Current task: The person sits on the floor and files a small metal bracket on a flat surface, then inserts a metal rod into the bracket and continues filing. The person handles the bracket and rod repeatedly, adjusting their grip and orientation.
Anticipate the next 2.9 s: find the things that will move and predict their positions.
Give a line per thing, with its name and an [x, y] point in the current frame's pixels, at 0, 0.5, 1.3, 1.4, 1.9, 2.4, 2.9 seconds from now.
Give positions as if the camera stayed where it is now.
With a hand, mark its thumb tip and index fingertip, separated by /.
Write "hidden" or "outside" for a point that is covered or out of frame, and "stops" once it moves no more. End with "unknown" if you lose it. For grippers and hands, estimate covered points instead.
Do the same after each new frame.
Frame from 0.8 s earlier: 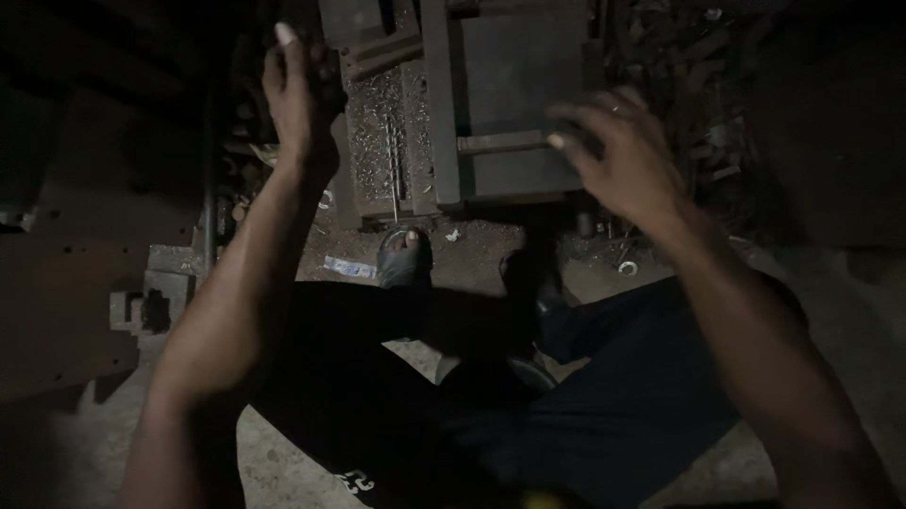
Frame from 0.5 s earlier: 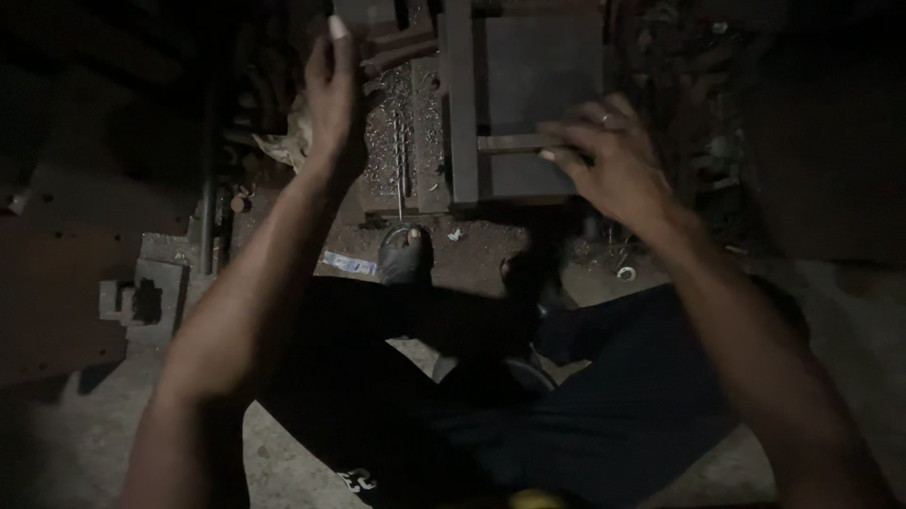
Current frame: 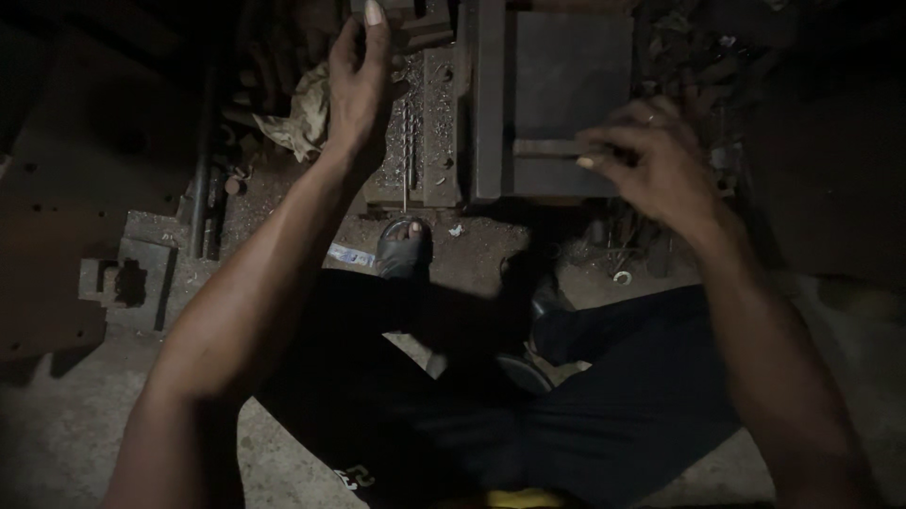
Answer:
flat rectangular metal bar: [558, 148] [549, 159] [552, 175] stops
left hand: [379, 32]/[349, 19] [517, 143]/[513, 97] [511, 194]/[523, 160] [509, 195]/[523, 160] [507, 196]/[523, 161] [505, 199]/[524, 155] [474, 96]/[451, 26]
right hand: [583, 168]/[585, 139] [574, 180]/[573, 147] [580, 191]/[585, 164] [581, 192]/[588, 167] [581, 196]/[588, 171] [576, 207]/[580, 174] [599, 175]/[603, 143]

